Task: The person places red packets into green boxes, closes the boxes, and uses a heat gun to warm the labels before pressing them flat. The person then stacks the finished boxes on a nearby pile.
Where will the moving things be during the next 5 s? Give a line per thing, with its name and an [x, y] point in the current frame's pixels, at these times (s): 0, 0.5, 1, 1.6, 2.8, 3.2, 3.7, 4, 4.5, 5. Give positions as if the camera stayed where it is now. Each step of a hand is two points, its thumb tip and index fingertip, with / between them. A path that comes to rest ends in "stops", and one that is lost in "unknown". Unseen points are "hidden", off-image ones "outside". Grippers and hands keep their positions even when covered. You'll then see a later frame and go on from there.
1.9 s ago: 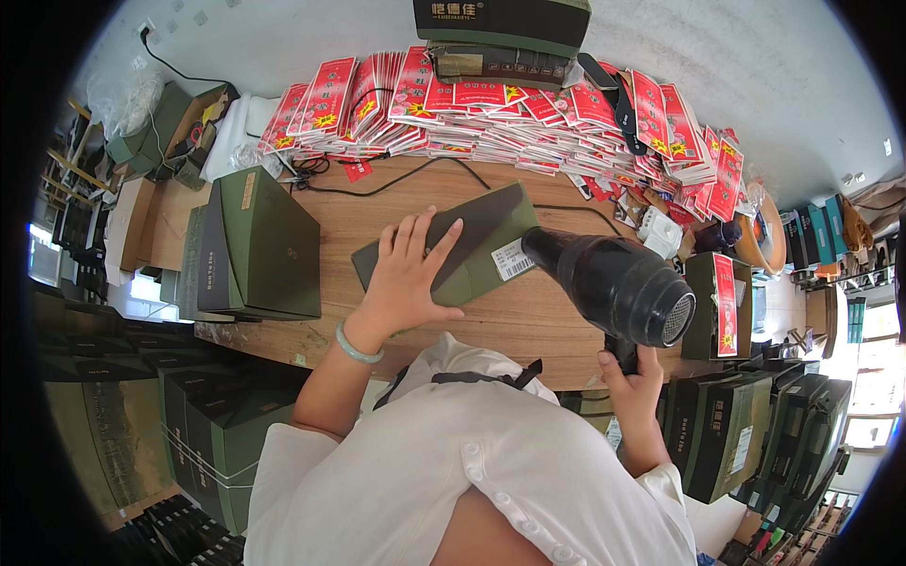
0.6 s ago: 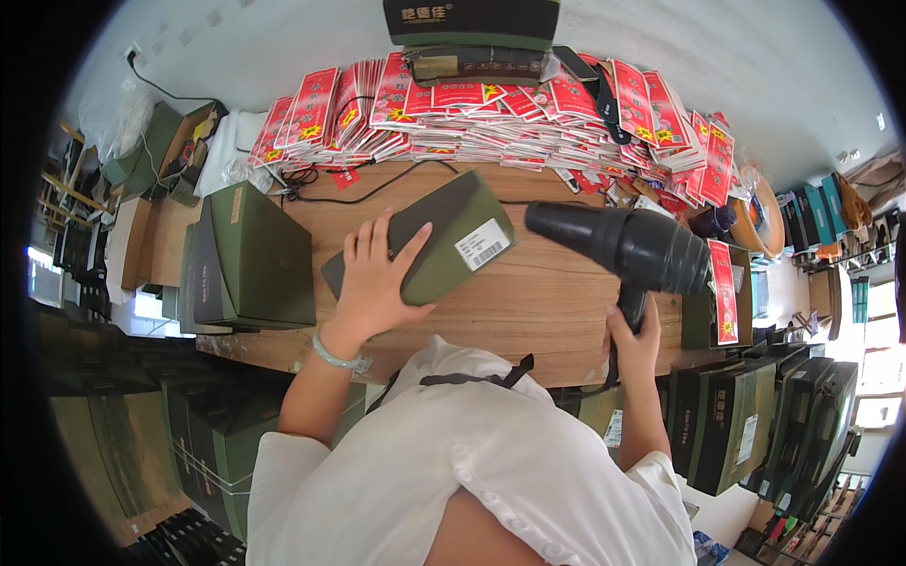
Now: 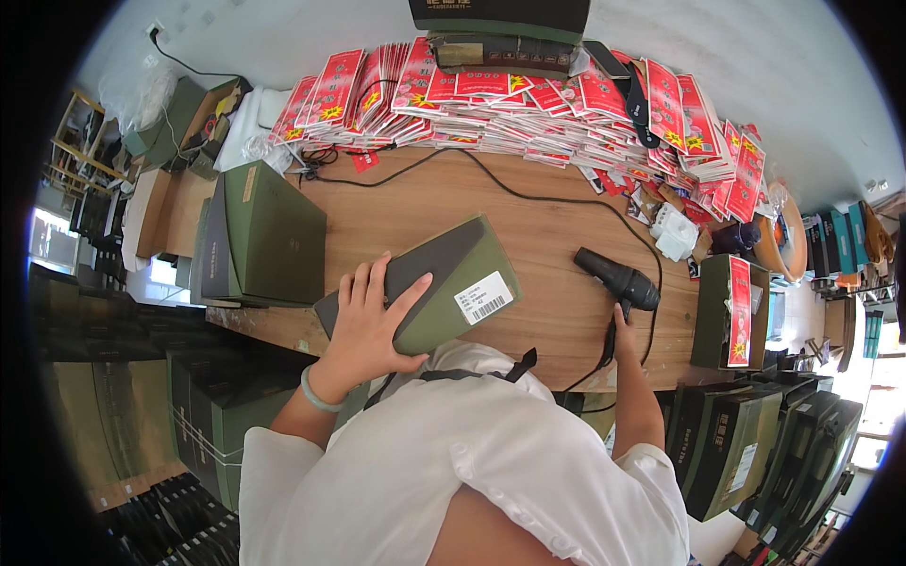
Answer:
left hand: [417, 354]/[429, 279] [426, 352]/[447, 302] stops
right hand: [614, 304]/[616, 310] [508, 276]/[511, 270] [515, 281]/[509, 275] [516, 280]/[514, 278] [516, 278]/[515, 277] [513, 276]/[514, 273] [517, 280]/[518, 270] [515, 276]/[514, 266] [515, 277]/[512, 270] [512, 282]/[511, 272]

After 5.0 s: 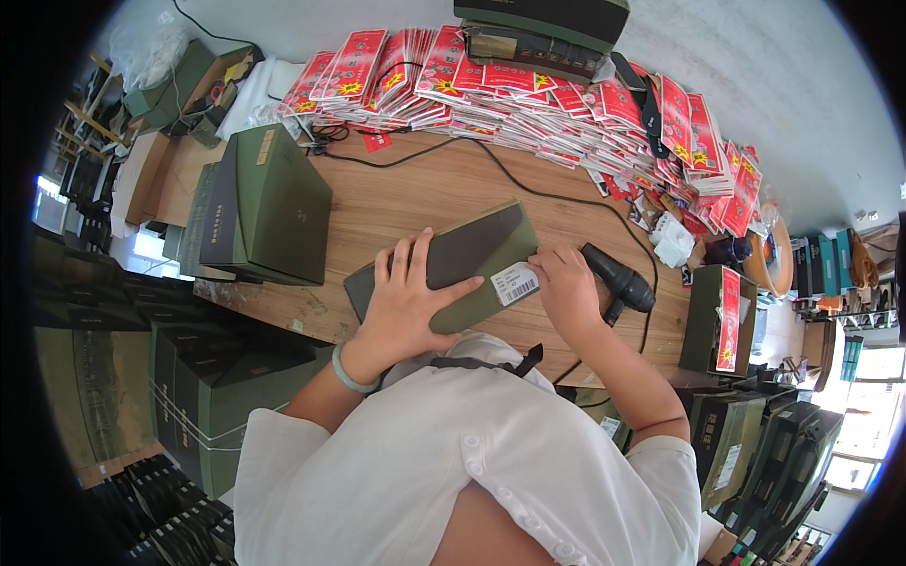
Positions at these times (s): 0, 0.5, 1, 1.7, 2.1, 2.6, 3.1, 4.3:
green and black shoe box: [447, 270] [448, 272] [448, 269] [443, 253] [491, 185] [481, 169] stops
white barcode label: [514, 283] [516, 289] [523, 295] [561, 292] [573, 261] [592, 280] [490, 269] [434, 325]
green and black shoe box: [268, 207] [268, 207] [268, 207] [268, 207] [268, 207] [262, 211] [320, 260] [371, 309]
left hand: [451, 333]/[481, 283] [453, 335]/[482, 282] [449, 331]/[479, 282] [441, 311]/[466, 258] [506, 156]/[498, 109] [275, 202]/[225, 164] [314, 316]/[313, 233] [389, 361]/[420, 338]
right hand: [536, 270]/[536, 260] [543, 282]/[544, 275] [558, 287]/[555, 284] [571, 277]/[583, 272] [571, 268]/[599, 254] [586, 288]/[609, 279] [482, 282]/[511, 251] [438, 331]/[452, 304]

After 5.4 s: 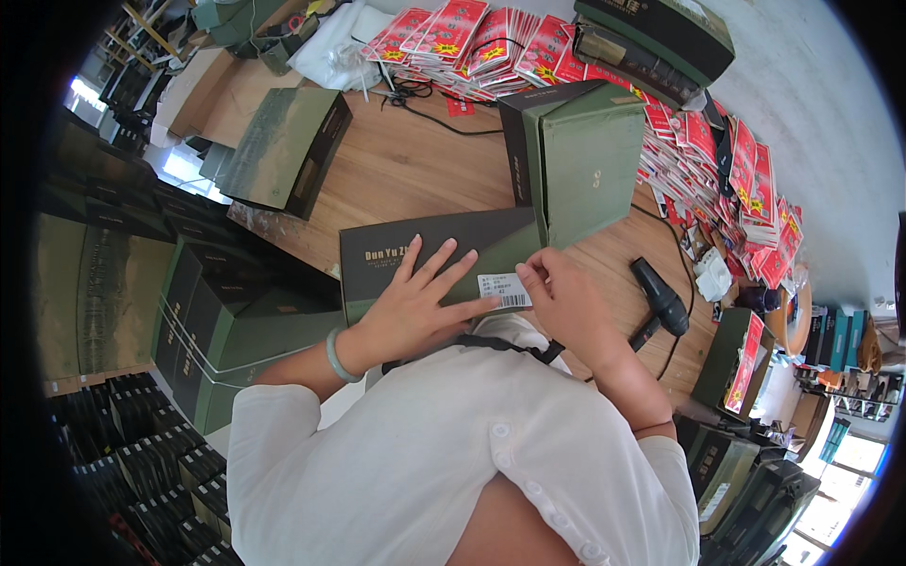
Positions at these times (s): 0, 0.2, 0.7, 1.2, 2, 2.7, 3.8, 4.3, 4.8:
green and black shoe box: [442, 266] [442, 264] [442, 265] [442, 266] [437, 265] [461, 314] [301, 532] [276, 553] [268, 555]
left hand: [460, 331]/[496, 302] [463, 326]/[495, 284] [461, 327]/[497, 314] [448, 328]/[470, 326] [359, 262]/[355, 247] [373, 313]/[402, 307] outside/[327, 539] outside outside/[289, 555]
right hand: [523, 269]/[531, 274] [520, 268]/[530, 271] [504, 296]/[543, 231] [491, 326]/[524, 263] [528, 214]/[552, 174] [570, 274]/[525, 281] [259, 524]/[273, 516] [233, 544]/[249, 539] [246, 555]/[264, 543]

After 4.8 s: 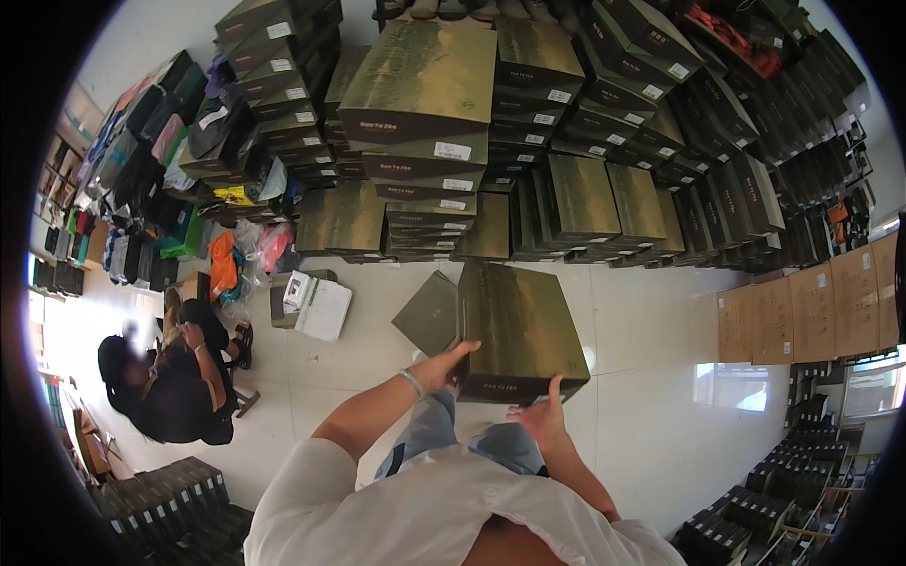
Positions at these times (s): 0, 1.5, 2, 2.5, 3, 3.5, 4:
green and black shoe box: [518, 333] [499, 210] [499, 210] hidden hidden hidden hidden
left hand: [474, 341]/[478, 352] [435, 403]/[429, 396] [436, 386]/[430, 374] [428, 330]/[436, 313] outside outside outside
right hand: [563, 381]/[527, 380] [497, 248]/[496, 249] [583, 422]/[579, 422] [468, 540]/[471, 543] outside outside outside

